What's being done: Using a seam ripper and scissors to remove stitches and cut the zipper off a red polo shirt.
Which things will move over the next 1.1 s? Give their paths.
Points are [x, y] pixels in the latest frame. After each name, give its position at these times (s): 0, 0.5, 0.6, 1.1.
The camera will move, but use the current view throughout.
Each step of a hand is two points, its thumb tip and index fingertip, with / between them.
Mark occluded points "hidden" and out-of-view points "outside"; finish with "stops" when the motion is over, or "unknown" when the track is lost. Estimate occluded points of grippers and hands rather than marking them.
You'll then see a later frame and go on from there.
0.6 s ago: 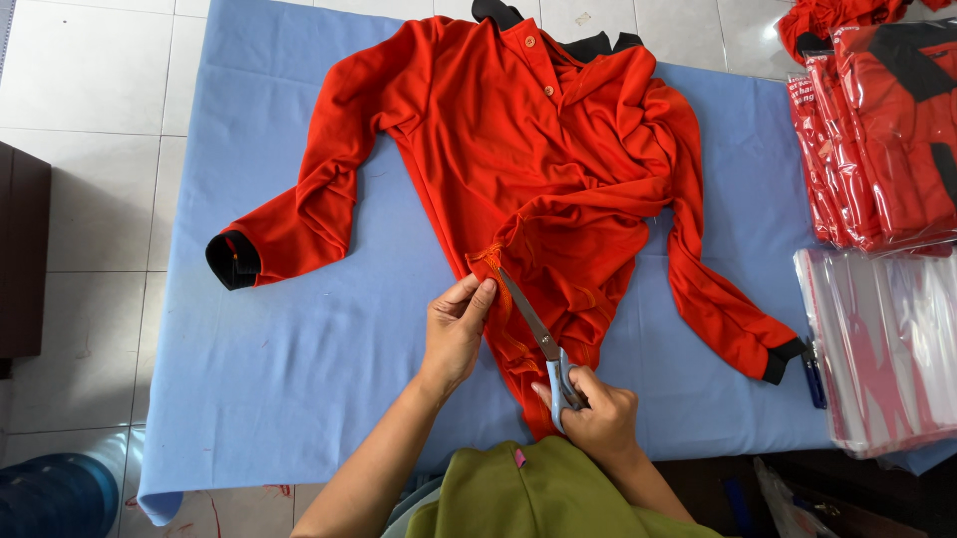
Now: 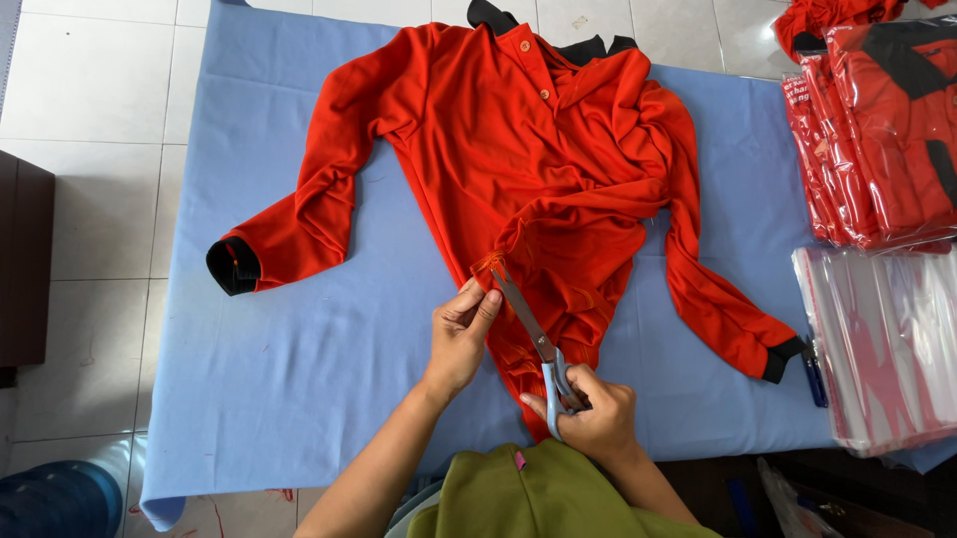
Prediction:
left hand: [497, 295]/[507, 271] [500, 296]/[512, 283] [501, 296]/[513, 285] [502, 298]/[506, 312]

